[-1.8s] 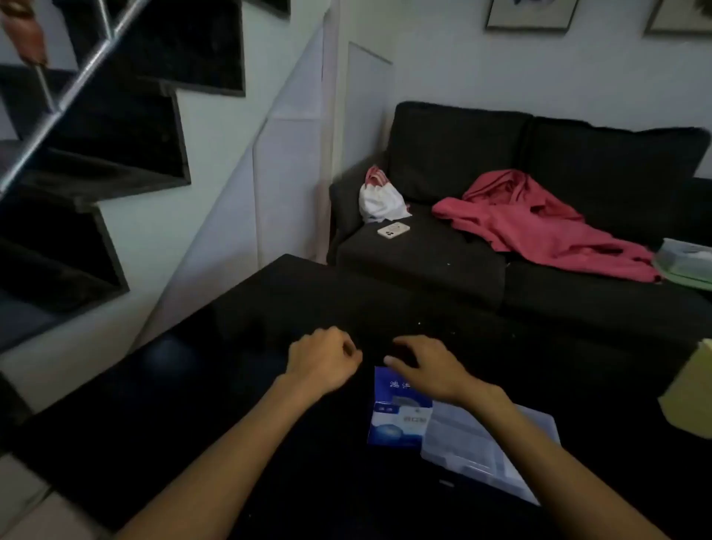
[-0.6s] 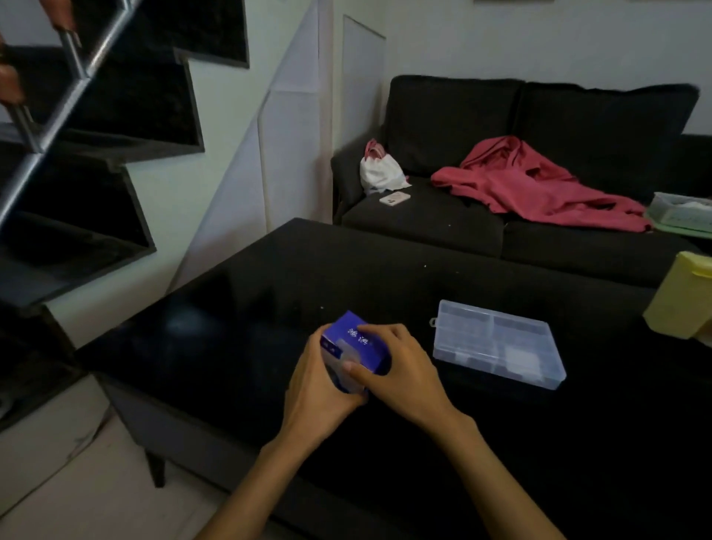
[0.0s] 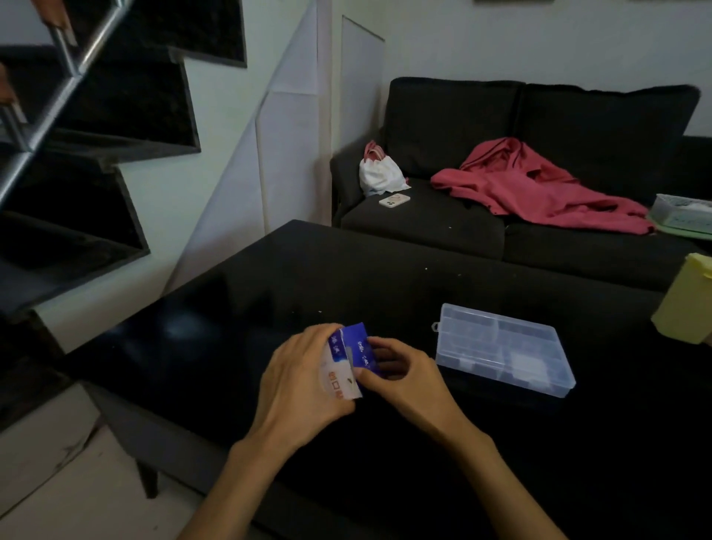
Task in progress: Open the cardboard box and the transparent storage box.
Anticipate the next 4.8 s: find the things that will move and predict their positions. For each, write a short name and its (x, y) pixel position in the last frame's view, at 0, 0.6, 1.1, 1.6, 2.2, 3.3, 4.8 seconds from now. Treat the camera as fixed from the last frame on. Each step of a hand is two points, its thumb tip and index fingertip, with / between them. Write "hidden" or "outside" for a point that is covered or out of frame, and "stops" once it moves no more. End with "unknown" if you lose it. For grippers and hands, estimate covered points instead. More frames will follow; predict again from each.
blue and white cardboard box: (348, 362) (366, 362) (367, 371) (369, 373) (358, 354) (335, 329) (335, 329)
transparent plastic storage box: (504, 350) (504, 350) (504, 350) (504, 350) (504, 350) (441, 362) (421, 361)
left hand: (361, 395)/(337, 319) (369, 401)/(361, 326) (393, 366)/(352, 331) (312, 329)/(333, 349) (309, 330)/(322, 323) (390, 355)/(388, 329) (407, 393)/(406, 369)
right hand: (354, 372)/(362, 334) (385, 365)/(401, 329) (407, 339)/(407, 353) (372, 345)/(404, 324) (391, 317)/(394, 322) (415, 380)/(404, 350) (459, 377)/(455, 396)

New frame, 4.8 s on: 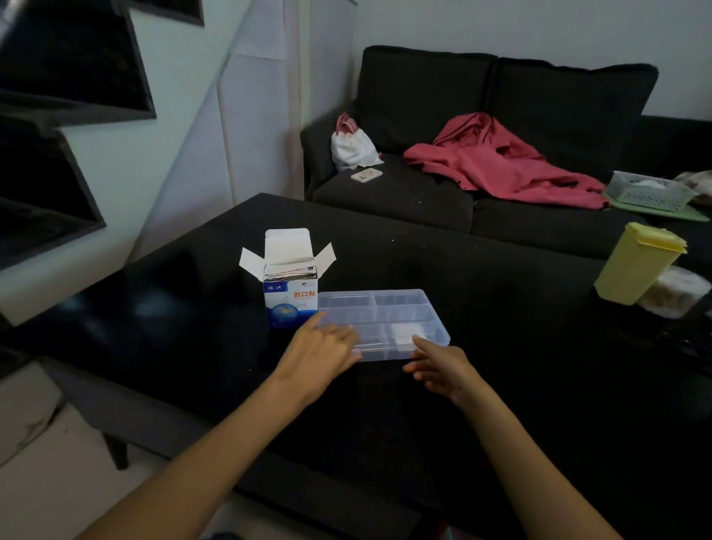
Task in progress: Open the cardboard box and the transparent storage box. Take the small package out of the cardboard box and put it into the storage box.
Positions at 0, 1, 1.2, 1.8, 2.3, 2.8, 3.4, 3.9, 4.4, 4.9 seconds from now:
blue and white cardboard box: (290, 293) (290, 293) (290, 293) (288, 292) (284, 323) (287, 318) (308, 318) (301, 321) (275, 299) (273, 295)
transparent plastic storage box: (378, 324) (390, 337) (391, 338) (382, 334) (382, 334) (382, 334) (382, 334) (382, 334) (382, 334) (387, 339)
bunch of wrapped bandages: hidden hidden hidden hidden hidden (302, 300) (322, 294) (327, 272) (391, 285) (414, 286)
left hand: (362, 352)/(363, 331) (341, 353)/(336, 321) (340, 345)/(334, 325) (265, 267)/(275, 275) (256, 297)/(270, 314) (266, 292)/(271, 319) (292, 283)/(290, 307) (278, 285)/(287, 309) (246, 267)/(250, 278) (351, 354)/(344, 311)
right hand: (412, 337)/(409, 354) (428, 314)/(423, 297) (427, 313)/(433, 296) (320, 269)/(310, 278) (298, 310)/(287, 290) (304, 308)/(302, 286) (326, 295)/(325, 286) (323, 280)/(316, 276) (387, 284)/(376, 283) (406, 282)/(399, 280)

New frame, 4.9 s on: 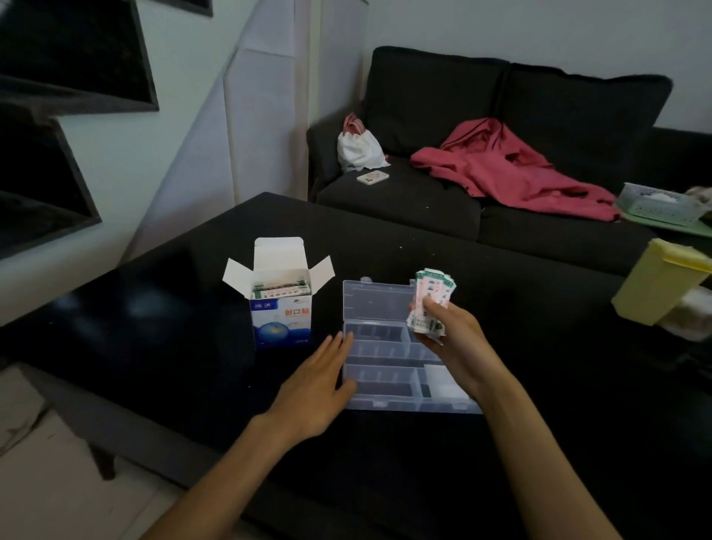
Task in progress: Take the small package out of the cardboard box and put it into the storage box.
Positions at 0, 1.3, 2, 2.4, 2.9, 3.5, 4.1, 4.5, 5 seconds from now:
transparent plastic storage box: (403, 362) (400, 399) stops
bunch of wrapped bandages: (431, 302) (353, 330) (346, 331) (331, 332) (308, 327) (316, 327) (323, 323) (333, 326) (333, 323)
few wrapped bandages: hidden hidden hidden (357, 322) (359, 374) (357, 374) (366, 382) stops
left hand: (360, 375)/(353, 326) (347, 321)/(352, 310) (346, 324)/(347, 313) (341, 328)/(348, 315) (315, 324)/(318, 311) (323, 322)/(327, 310) (335, 321)/(333, 304) (341, 322)/(349, 309) (344, 321)/(348, 304)
right hand: (423, 298)/(414, 294) (368, 320)/(365, 316) (365, 323)/(361, 320) (361, 334)/(354, 330) (368, 369)/(354, 364) (364, 360)/(348, 357) (376, 330)/(364, 322) (354, 327)/(355, 321) (362, 324)/(359, 318)

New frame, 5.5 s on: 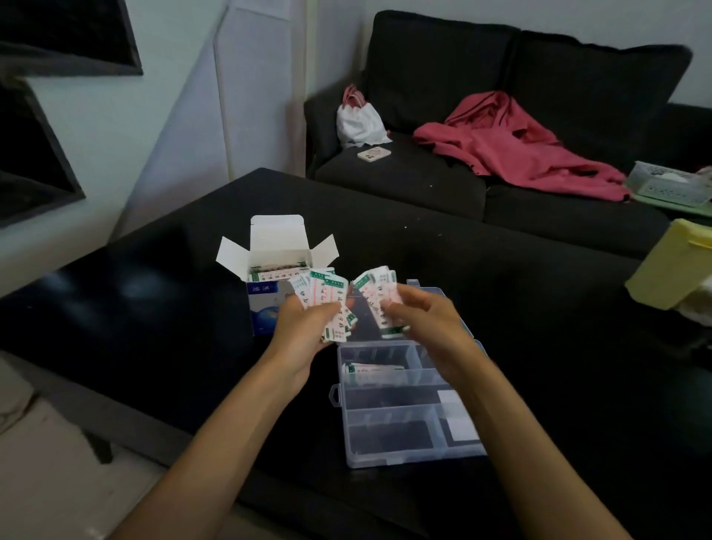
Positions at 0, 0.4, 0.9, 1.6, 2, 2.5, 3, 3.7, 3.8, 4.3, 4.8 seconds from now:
bunch of wrapped bandages: (324, 303) (303, 297) (311, 300) (354, 318) (343, 317) (321, 305) (322, 313) (306, 305) (306, 305) (312, 310) (323, 311)
few wrapped bandages: (383, 299) (368, 363) (363, 368) (373, 370) (373, 370) (373, 370) (373, 370) hidden hidden hidden hidden
few wrapped bandages: hidden hidden hidden hidden (371, 309) (391, 293) (370, 309) (370, 360) (365, 363) (375, 368) (375, 368)
left hand: (342, 304)/(344, 285) (315, 298)/(312, 270) (329, 301)/(325, 278) (356, 313)/(371, 304) (354, 310)/(361, 299) (336, 300)/(337, 287) (354, 310)/(350, 296) (319, 299)/(316, 287) (320, 299)/(317, 288) (329, 298)/(331, 292) (319, 293)/(347, 292)
right hand: (384, 303)/(382, 284) (377, 356)/(358, 349) (370, 352)/(372, 349) (376, 296)/(379, 288) (372, 311)/(378, 284) (390, 296)/(400, 276) (372, 310)/(372, 289) (373, 357)/(357, 345) (372, 358)/(363, 353) (367, 332)/(369, 300) (404, 321)/(401, 311)

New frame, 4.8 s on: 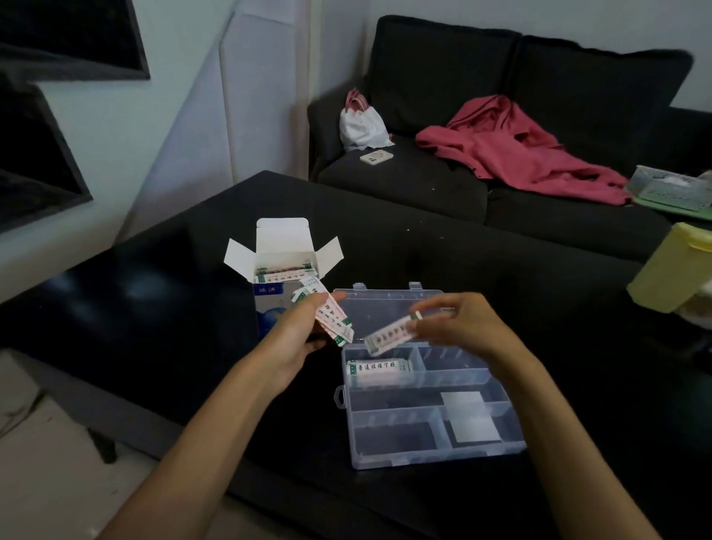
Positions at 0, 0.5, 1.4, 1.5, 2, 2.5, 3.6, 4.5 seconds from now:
bunch of wrapped bandages: (327, 312) (337, 304) (382, 345) (388, 359) (385, 343) (373, 364) (376, 370) (385, 369)
wrapped bandage strip: (393, 335) (378, 366) hidden hidden hidden hidden hidden hidden
left hand: (323, 294)/(351, 293) (344, 280)/(366, 275) (365, 331)/(363, 320) (364, 342)/(367, 325) (361, 340)/(359, 335) (364, 345)/(359, 334) (363, 357)/(362, 358) (359, 360)/(348, 359)
right hand: (407, 322)/(404, 313) (385, 301)/(379, 314) (396, 335)/(384, 326) (400, 349)/(387, 340) (397, 335)/(394, 329) (383, 362)/(388, 355) (389, 356)/(396, 355) (406, 348)/(412, 327)

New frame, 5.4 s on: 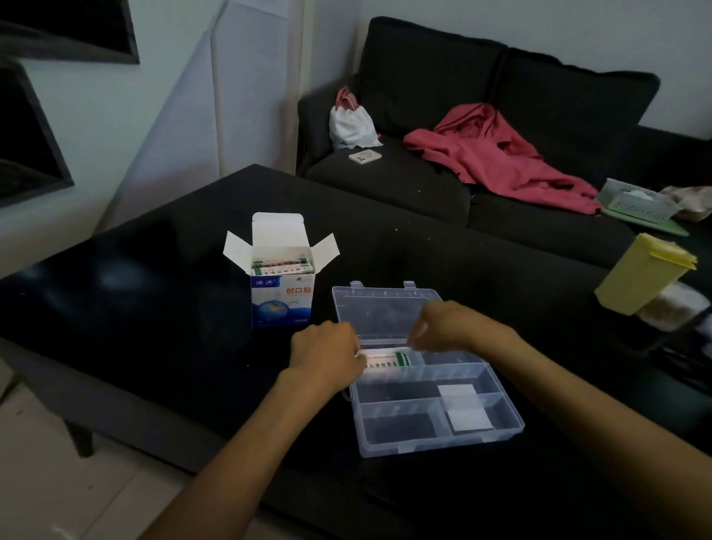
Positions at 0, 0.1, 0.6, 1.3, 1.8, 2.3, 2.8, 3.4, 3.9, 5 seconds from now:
blue and white cardboard box: (283, 291) (283, 291) (283, 291) (283, 291) (283, 291) (283, 291) (283, 291) (284, 290) (311, 308) (314, 320)
transparent plastic storage box: (423, 385) (423, 385) (423, 385) (427, 393) (427, 394) (428, 374) (425, 363) stops
bunch of wrapped bandages: (385, 360) (386, 359) (379, 365) (390, 372) (382, 370) (383, 354) (383, 351) (381, 345) stops
bunch of wrapped bandages: hidden hidden hidden hidden hidden hidden hidden hidden (309, 295) (318, 271)
left hand: (367, 351)/(358, 354) (365, 353)/(359, 352) (364, 351)/(367, 350) (374, 370)/(365, 367) (362, 370)/(363, 368) (364, 346)/(367, 352) (365, 336)/(370, 335) (257, 268)/(255, 256) (278, 290)/(277, 291) (281, 278)/(280, 303)
right hand: (407, 341)/(410, 332) (397, 336)/(398, 327) (389, 351)/(389, 344) (406, 363)/(416, 367) (398, 369)/(415, 370) (395, 344)/(394, 341) (394, 344)/(398, 343) (303, 277)/(289, 257) (321, 285)/(316, 267) (332, 267)/(321, 264)

